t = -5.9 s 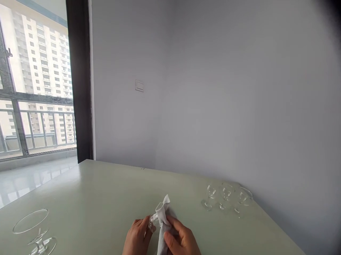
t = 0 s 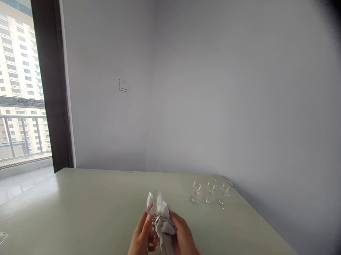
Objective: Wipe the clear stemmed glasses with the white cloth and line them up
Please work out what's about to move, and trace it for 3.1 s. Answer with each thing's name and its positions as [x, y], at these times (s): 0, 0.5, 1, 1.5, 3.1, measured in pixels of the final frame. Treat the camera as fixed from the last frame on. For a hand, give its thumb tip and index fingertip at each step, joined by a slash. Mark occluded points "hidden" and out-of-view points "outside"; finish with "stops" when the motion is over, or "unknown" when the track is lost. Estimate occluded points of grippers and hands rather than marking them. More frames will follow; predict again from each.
clear stemmed glass: [154, 210] [145, 206] [140, 203] [142, 207] [135, 202]
white cloth: [165, 228] [159, 235] [154, 223] [161, 233] [161, 222]
left hand: [148, 213]/[152, 205] [148, 209]/[151, 212] [148, 206]/[147, 216] [151, 207]/[152, 217] [151, 211]/[151, 213]
right hand: [167, 213]/[159, 224] [158, 229]/[157, 237] [155, 238]/[151, 230] [158, 240]/[159, 226] [163, 242]/[155, 240]

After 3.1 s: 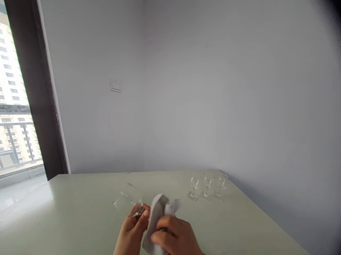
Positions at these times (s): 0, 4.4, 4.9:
clear stemmed glass: [132, 204] [232, 194] [232, 194]
white cloth: [159, 221] outside outside
right hand: [162, 240]/[154, 239] [153, 241]/[149, 248] unknown

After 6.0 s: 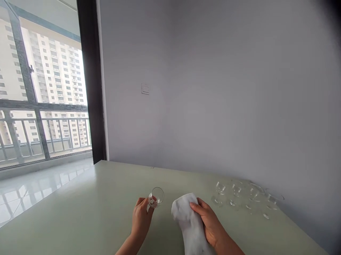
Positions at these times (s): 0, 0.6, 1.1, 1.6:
clear stemmed glass: [155, 199] [159, 204] [162, 212] [169, 211]
white cloth: [190, 223] [170, 210] [168, 217] [172, 218]
left hand: [154, 203]/[156, 202] [156, 207]/[157, 203] [155, 210]/[160, 204] [160, 213]/[165, 207]
right hand: [190, 204]/[191, 205] [170, 221]/[163, 202] [169, 234]/[163, 214] [171, 224]/[171, 212]

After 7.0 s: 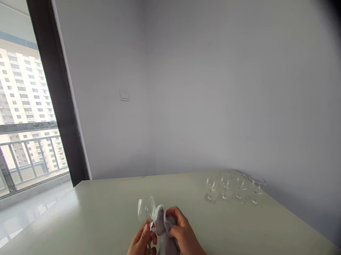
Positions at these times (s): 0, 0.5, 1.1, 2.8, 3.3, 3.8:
clear stemmed glass: [148, 216] [148, 219] [135, 218] [170, 212] [200, 189] [197, 190]
white cloth: [166, 230] [156, 245] [154, 234] hidden hidden [161, 254]
left hand: [148, 222]/[155, 221] [150, 225]/[156, 222] [145, 217]/[147, 232] unknown
right hand: [170, 236]/[164, 222] [161, 253]/[159, 251] outside [172, 220]/[170, 218] [197, 196]/[198, 199] [194, 209]/[194, 216]

